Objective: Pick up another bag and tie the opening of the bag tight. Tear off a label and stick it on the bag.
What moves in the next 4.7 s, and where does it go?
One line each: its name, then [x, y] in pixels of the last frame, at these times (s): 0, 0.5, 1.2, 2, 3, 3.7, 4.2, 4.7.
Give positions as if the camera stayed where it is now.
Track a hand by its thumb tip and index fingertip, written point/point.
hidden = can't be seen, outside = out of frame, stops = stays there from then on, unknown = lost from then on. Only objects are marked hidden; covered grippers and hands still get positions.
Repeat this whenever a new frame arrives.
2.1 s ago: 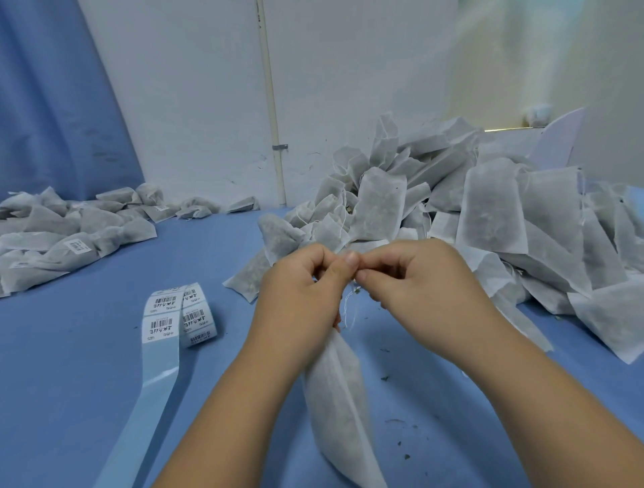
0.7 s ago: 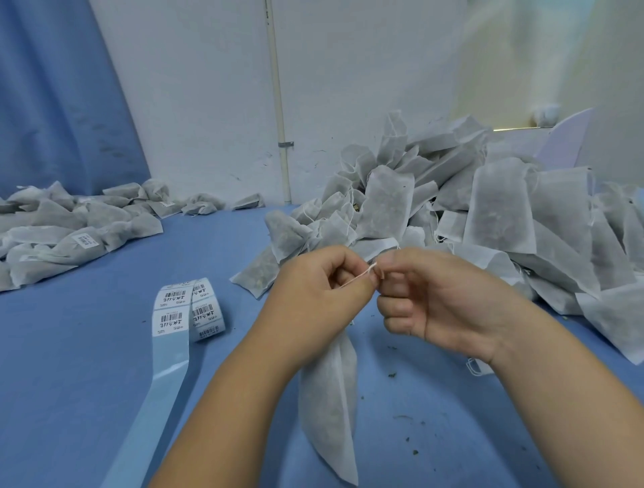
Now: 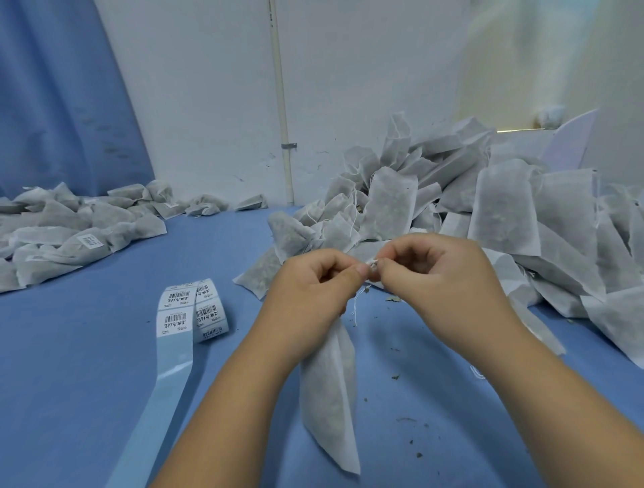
white drawstring herb bag: [329, 390] [329, 389] [327, 389] [329, 377] [315, 310] [273, 283] [128, 255] [100, 325]
left hand: [367, 265]/[376, 280] [369, 270]/[373, 286] [359, 267]/[366, 284] [360, 305]/[356, 304] [303, 266]/[315, 271] [273, 271]/[292, 278] [128, 253]/[141, 247] [107, 319]/[84, 268]
right hand: [375, 266]/[371, 269] [378, 280]/[370, 283] [378, 260]/[372, 255] [410, 244]/[407, 249] [337, 297]/[336, 303] [297, 330]/[279, 281] [202, 301]/[210, 289] [183, 340]/[200, 329]

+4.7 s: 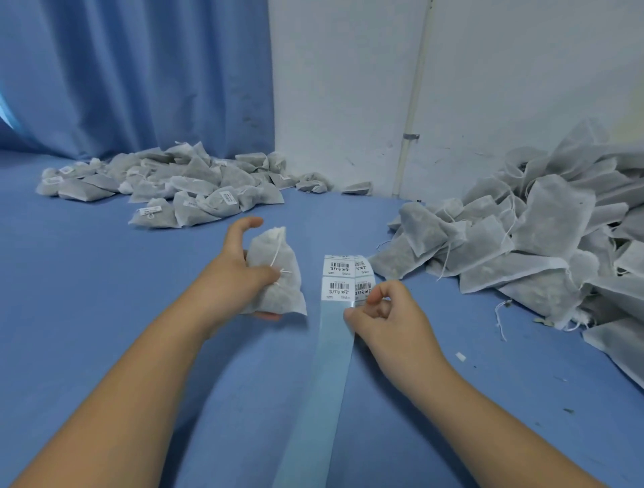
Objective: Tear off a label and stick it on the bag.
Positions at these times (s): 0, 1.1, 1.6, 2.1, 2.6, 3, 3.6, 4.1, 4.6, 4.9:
white drawstring herb bag: [275, 277] [312, 290] [309, 291] [309, 295] [306, 304] [275, 283] [545, 263] [516, 318] [502, 342] [509, 347]
roll of barcode labels with blue backing strip: [350, 282] [352, 277] [349, 275] [348, 279] [351, 285] [362, 295] stops
white barcode label: [338, 289] [343, 279] [342, 279] [343, 281] [373, 278] [402, 273] [570, 356] [538, 406] [569, 383] [575, 322]
left hand: [281, 273]/[271, 223] [328, 291]/[331, 298] [334, 293]/[346, 292] [335, 296]/[344, 294] [318, 297]/[324, 306] [282, 255]/[293, 264] [469, 265]/[493, 243] [472, 306]/[454, 265] [467, 313]/[481, 317] [469, 308]/[471, 305]
right hand: [345, 309]/[363, 303] [353, 297]/[354, 287] [339, 286]/[333, 294] [346, 290]/[338, 301] [393, 276]/[384, 286] [423, 271]/[411, 278] [552, 336]/[564, 353] [515, 385]/[529, 394] [533, 351]/[547, 366] [558, 312]/[570, 330]

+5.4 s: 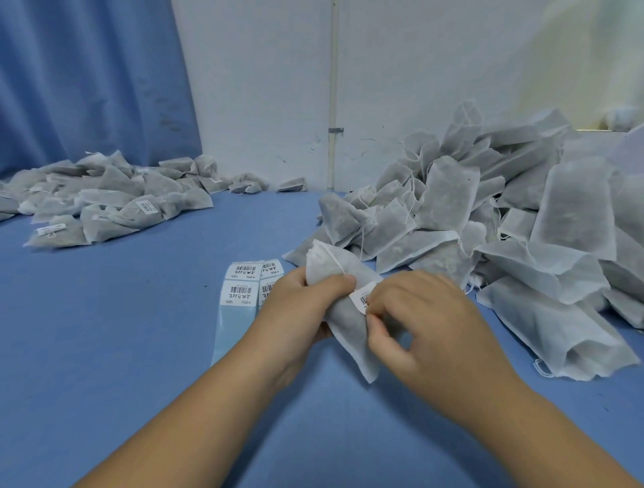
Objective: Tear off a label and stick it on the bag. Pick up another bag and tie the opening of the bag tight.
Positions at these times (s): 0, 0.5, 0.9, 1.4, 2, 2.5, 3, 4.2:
white drawstring herb bag: [347, 307] [368, 298] [370, 304] [372, 265] [185, 241] [115, 231] [132, 233] [132, 233]
white drawstring herb bag: [543, 270] [543, 270] [543, 270] [543, 270] [543, 270] [543, 270] [543, 270] [522, 258]
white barcode label: [366, 298] [381, 299] [382, 305] [376, 264] [187, 232] [118, 225] [135, 225] [135, 225]
left hand: [351, 281]/[357, 277] [378, 307]/[376, 270] [387, 305]/[383, 278] [359, 279]/[370, 255] [166, 238]/[174, 247] [142, 237]/[151, 234] [312, 213]/[323, 214] [401, 297]/[418, 295]
right hand: [375, 316]/[382, 323] [381, 291]/[389, 274] [382, 285]/[378, 304] [393, 259]/[368, 271] [253, 241]/[251, 252] [278, 242]/[269, 247] [358, 267]/[352, 273] [561, 261]/[546, 229]

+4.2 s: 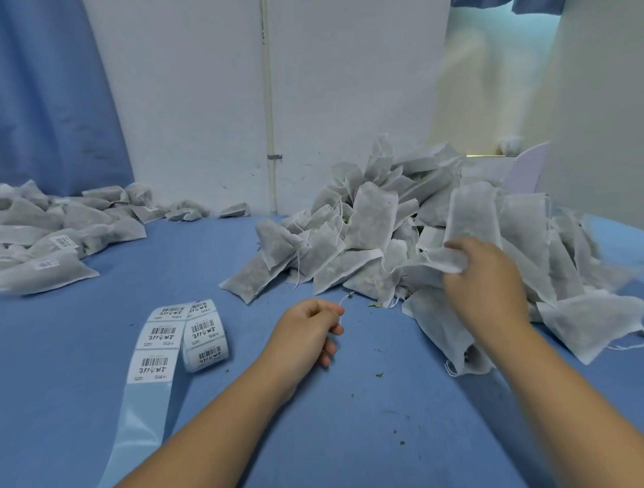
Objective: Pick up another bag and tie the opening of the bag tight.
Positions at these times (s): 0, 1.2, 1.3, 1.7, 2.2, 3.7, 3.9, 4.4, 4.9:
white drawstring herb bag: [438, 270] [335, 327] [339, 327] [319, 313] [313, 322] [323, 380] [322, 400] [315, 386] [318, 396]
left hand: [330, 316]/[344, 313] [373, 295]/[346, 279] [376, 301]/[346, 275] [367, 314]/[334, 269] [325, 319]/[335, 277] [404, 311]/[421, 320] [386, 278]/[403, 322] [334, 276]/[355, 261] [387, 311]/[396, 342]
right hand: [457, 271]/[445, 244] [350, 285]/[346, 304] [345, 297]/[341, 305] [370, 285]/[360, 303] [412, 266]/[429, 285] [417, 248]/[418, 263] [407, 254]/[404, 267] [363, 290]/[361, 302] [371, 290]/[380, 297]

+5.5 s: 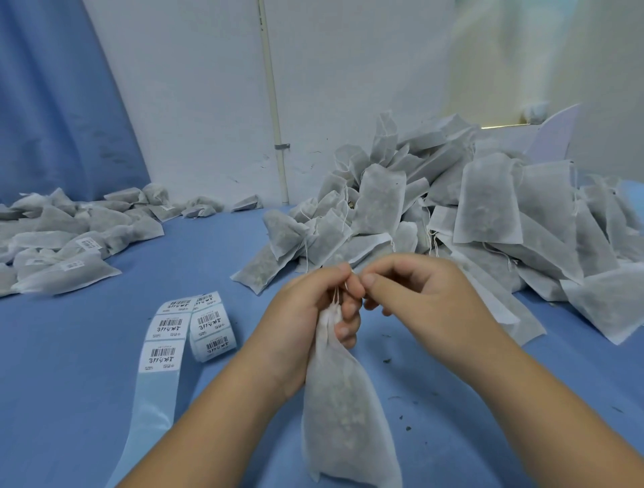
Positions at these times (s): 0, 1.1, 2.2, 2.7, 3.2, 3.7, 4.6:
white drawstring herb bag: [345, 408] [332, 409] [330, 408] [329, 412] [329, 412] [320, 404] [311, 398]
left hand: [353, 271]/[360, 298] [367, 290]/[364, 305] [360, 275]/[350, 306] [360, 286]/[354, 313] [362, 298]/[352, 319] [366, 313]/[364, 318] [364, 304]/[354, 316]
right hand: [360, 278]/[354, 292] [381, 307]/[373, 316] [359, 292]/[349, 287] [355, 300]/[348, 308] [364, 309]/[363, 314] [371, 315]/[389, 307] [353, 308]/[365, 311]

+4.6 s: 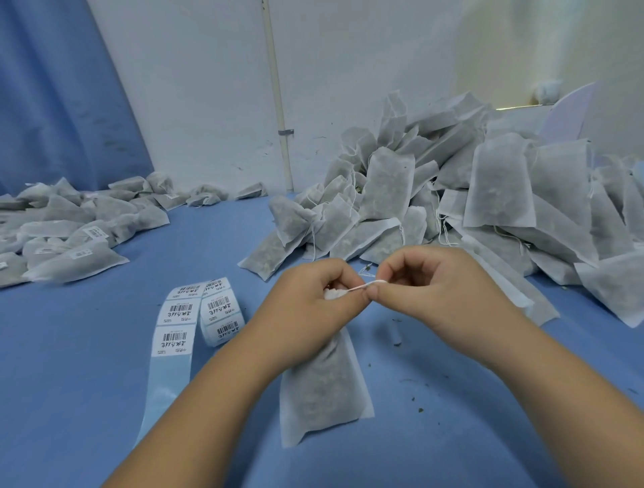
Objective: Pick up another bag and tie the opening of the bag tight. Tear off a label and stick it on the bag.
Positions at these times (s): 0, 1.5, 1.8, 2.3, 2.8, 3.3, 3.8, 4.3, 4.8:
white drawstring herb bag: [324, 380] [314, 356] [319, 344] [329, 303] [334, 292] [342, 283] [295, 213] [270, 194] [224, 167]
roll of barcode labels with blue backing strip: [206, 313] [206, 313] [206, 313] [206, 313] [206, 313] [206, 313] [206, 313] [143, 330] [194, 312]
left hand: [376, 287]/[365, 299] [332, 299]/[345, 300] [328, 269]/[334, 294] [311, 241]/[330, 259] [323, 243]/[344, 257] [361, 292]/[370, 275] [288, 206]/[291, 200] [262, 188]/[258, 188] [219, 152]/[211, 151]
right hand: [365, 291]/[377, 294] [416, 244]/[416, 256] [396, 255]/[397, 258] [344, 320]/[335, 323] [342, 311]/[354, 321] [349, 308]/[369, 298] [258, 334]/[266, 330] [219, 330]/[210, 341] [186, 380]/[177, 387]

